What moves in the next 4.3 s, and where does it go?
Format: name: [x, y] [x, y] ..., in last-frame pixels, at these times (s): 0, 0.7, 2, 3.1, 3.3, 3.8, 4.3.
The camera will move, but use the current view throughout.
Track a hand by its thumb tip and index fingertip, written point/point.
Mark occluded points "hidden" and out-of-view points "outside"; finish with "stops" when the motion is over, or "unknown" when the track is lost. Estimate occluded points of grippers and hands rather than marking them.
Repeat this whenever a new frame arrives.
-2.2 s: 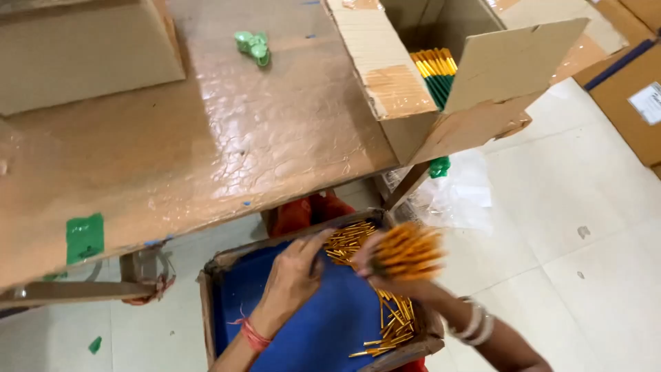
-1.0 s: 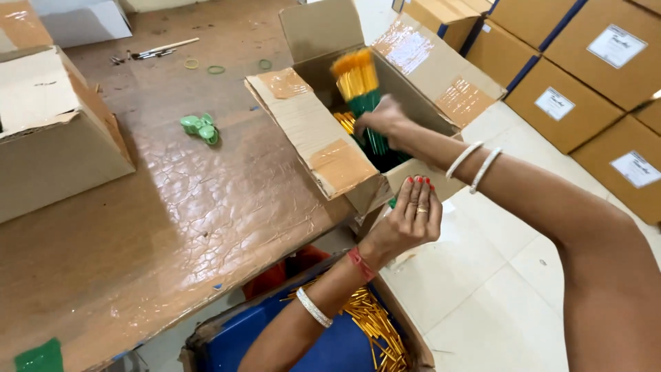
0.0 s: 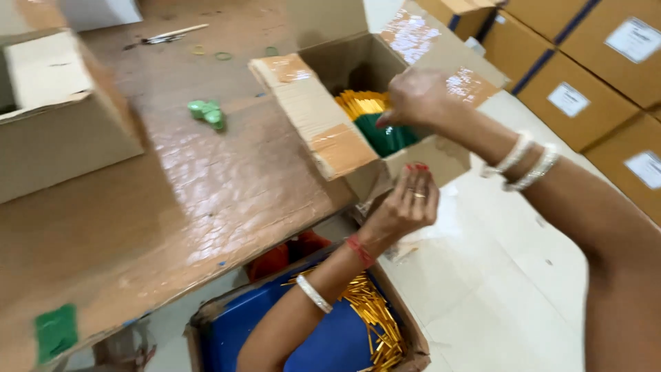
cardboard box of finished paintbrushes: [367, 114] [335, 111] stops
cardboard box of green handles: [60, 114] outside outside outside outside outside outside
left hand: [426, 188]/[422, 175] [280, 308]/[279, 289] [66, 120]/[45, 116] [66, 126]/[58, 116] [48, 109]/[29, 108] outside outside
right hand: [378, 130]/[407, 105] outside/[22, 60] [64, 174]/[47, 138] [53, 152]/[43, 133] [55, 151]/[40, 133] [52, 142]/[38, 126] [54, 140]/[39, 123]

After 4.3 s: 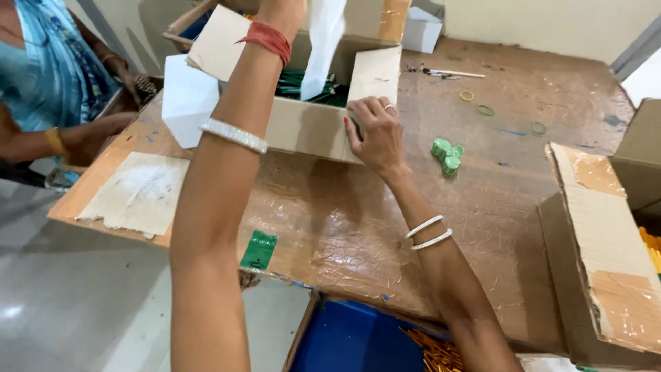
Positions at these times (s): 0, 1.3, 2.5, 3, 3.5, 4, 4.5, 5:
white paper sheet: [324, 43] [210, 331] hidden hidden hidden hidden hidden hidden
small bunch of green handles: hidden hidden [315, 74] [316, 54] [303, 104] [310, 102] hidden hidden
left hand: outside [285, 365]/[283, 365] [303, 69]/[305, 62] [302, 54]/[303, 50] [310, 126]/[302, 99] [308, 119]/[311, 108] [308, 110]/[301, 107] [326, 119]/[306, 122]
right hand: [347, 121]/[349, 107] [336, 135]/[336, 118] [337, 143]/[338, 124] [338, 145]/[339, 125] [337, 145]/[339, 126] [332, 130]/[338, 113] [364, 73]/[384, 67] [358, 129]/[369, 131]

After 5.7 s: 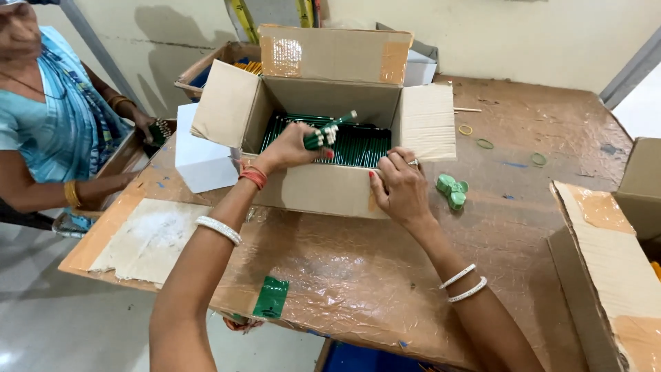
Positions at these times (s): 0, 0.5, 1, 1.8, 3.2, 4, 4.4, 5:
small bunch of green handles: [322, 135] [289, 104] [296, 100] [302, 96] [274, 162] [368, 246] [371, 235] [369, 235]
large bundle of green handles: hidden hidden hidden hidden [461, 221] [429, 254] [436, 259] [441, 268]
left hand: [332, 159]/[316, 152] [305, 109]/[291, 120] [305, 104]/[297, 109] [310, 103]/[302, 108] [293, 140]/[293, 166] [394, 252]/[383, 262] [392, 251]/[364, 222] [400, 251]/[378, 221]
right hand: [373, 175]/[384, 173] [366, 154]/[378, 163] [377, 119]/[365, 116] [348, 154]/[337, 154] [421, 224]/[434, 212] [411, 286]/[409, 265] [408, 289]/[412, 273] [416, 282]/[422, 269]

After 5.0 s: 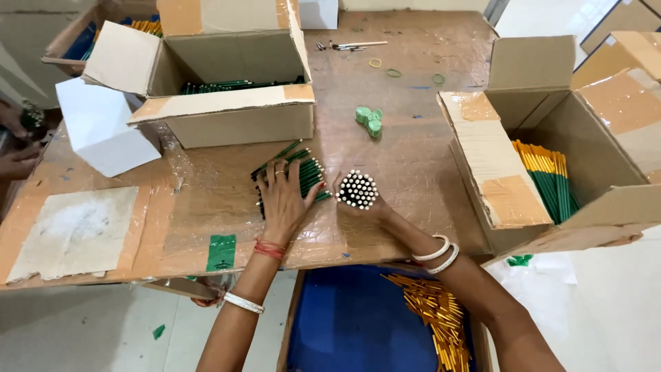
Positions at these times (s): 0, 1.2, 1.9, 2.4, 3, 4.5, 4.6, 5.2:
large bundle of green handles: [357, 190] [380, 197] [395, 194] [393, 199] [356, 192] [102, 61] [111, 67] [113, 81]
small white box: [106, 127] [106, 127] [106, 127] [106, 127] [106, 127] [24, 102] [25, 107] [18, 101]
left hand: [321, 184]/[296, 161] [390, 203]/[384, 189] [399, 221]/[392, 192] [394, 224]/[390, 197] [132, 134]/[24, 133] [26, 160]/[16, 170] stops
right hand: [339, 208]/[342, 195] [372, 215]/[382, 146] [372, 191]/[373, 179] [376, 186]/[375, 177] [345, 178]/[352, 176] [76, 33]/[84, 27] [85, 40]/[89, 34] [83, 56]/[89, 45]

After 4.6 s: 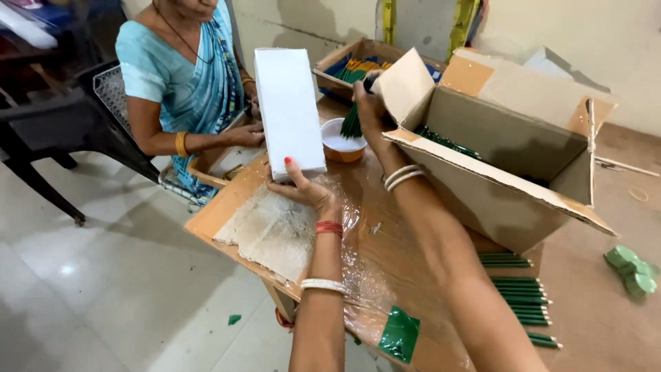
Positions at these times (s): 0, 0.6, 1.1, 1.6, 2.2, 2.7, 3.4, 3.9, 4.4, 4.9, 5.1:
large bundle of green handles: [360, 106] [349, 115] [345, 122] [344, 115] [334, 141] [336, 218] [319, 175] [324, 188] outside outside outside
small white box: [289, 114] [292, 110] [291, 112] [286, 115] [246, 115] [304, 121] [370, 141] [370, 141] [370, 141] hidden hidden
left hand: [286, 161]/[271, 163] [288, 161]/[273, 162] [286, 162]/[270, 165] [284, 162]/[265, 166] [248, 162]/[224, 169] [302, 137]/[264, 126] [262, 250]/[245, 241] outside outside outside outside
right hand: [356, 83]/[363, 79] [342, 91]/[352, 85] [335, 97]/[344, 93] [334, 89]/[343, 85] [328, 112]/[336, 113] [324, 203]/[334, 204] [303, 151]/[312, 151] [313, 160]/[321, 162] outside outside outside

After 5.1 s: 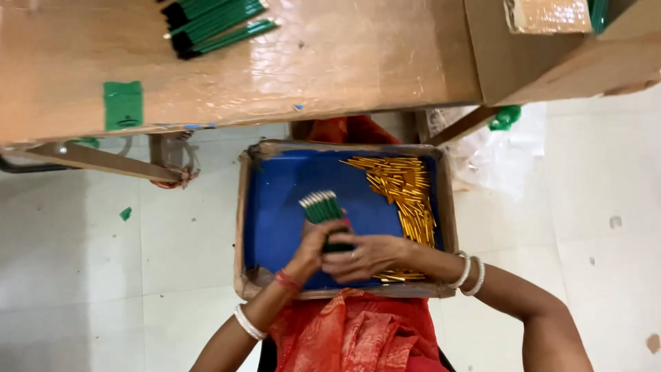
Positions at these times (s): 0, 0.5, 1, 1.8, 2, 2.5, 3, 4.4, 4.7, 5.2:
large bundle of green handles: [328, 220] [341, 256] [341, 251] [347, 267] [344, 264] [343, 256] [341, 257] [283, 234] [315, 239] [279, 233]
gold brush head: hidden hidden hidden [401, 224] [396, 229] [393, 226] [391, 228] hidden [371, 226] [359, 201]
single green handle: hidden hidden hidden [366, 269] [364, 266] [361, 259] [360, 261] [361, 227] [356, 227] [331, 228]
left hand: [346, 227]/[343, 215] [359, 263]/[354, 258] [361, 255]/[358, 244] [367, 278]/[362, 268] [365, 274]/[361, 265] [362, 271]/[354, 268] [360, 272]/[355, 266] [310, 231]/[303, 223] [335, 247]/[330, 237] [303, 233]/[296, 220]
right hand: [354, 265]/[340, 274] [388, 193]/[393, 186] [419, 195]/[410, 185] [402, 224]/[395, 232] [397, 228]/[389, 232] [395, 226]/[385, 229] [393, 227]/[384, 230] [388, 220]/[384, 216] [380, 226]/[368, 220] [362, 201]/[354, 197]

